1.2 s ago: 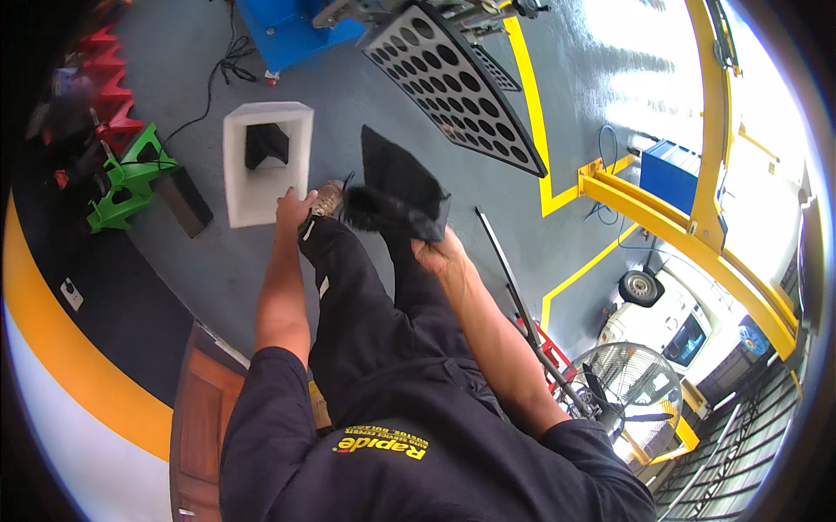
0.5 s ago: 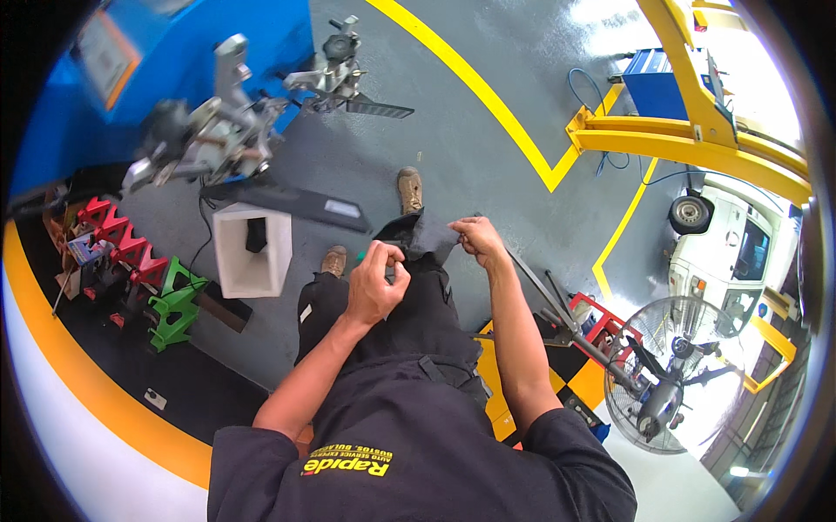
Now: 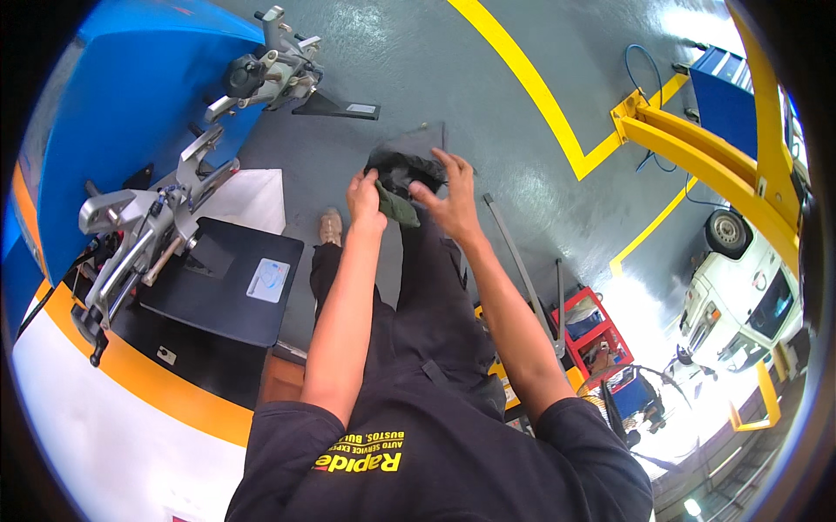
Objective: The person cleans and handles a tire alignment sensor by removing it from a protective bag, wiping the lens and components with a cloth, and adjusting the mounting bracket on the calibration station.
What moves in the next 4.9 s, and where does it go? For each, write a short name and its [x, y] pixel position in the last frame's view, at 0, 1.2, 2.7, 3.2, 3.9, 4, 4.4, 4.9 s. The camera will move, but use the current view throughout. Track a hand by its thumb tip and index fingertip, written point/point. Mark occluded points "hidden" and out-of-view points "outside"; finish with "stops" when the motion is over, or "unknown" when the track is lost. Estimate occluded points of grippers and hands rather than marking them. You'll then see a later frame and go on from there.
black drawstring cover bag: [409, 157] [379, 109] [362, 113] [348, 106] [346, 112] [346, 112] [346, 112] hidden
small green cloth: [397, 206] hidden hidden [324, 180] [324, 144] [340, 149] hidden hidden
left hand: [372, 166]/[376, 162] [367, 120]/[368, 116] [298, 127]/[315, 125] [320, 135]/[337, 142] [275, 116]/[306, 126] [296, 133]/[325, 141] [354, 283]/[354, 283] [265, 288]/[270, 280]
right hand: [426, 178]/[440, 155] [392, 104]/[398, 106] [292, 129]/[299, 111] [327, 149]/[332, 146] [335, 176]/[342, 166] [372, 175]/[379, 167] [426, 270]/[432, 263] [245, 243]/[242, 234]

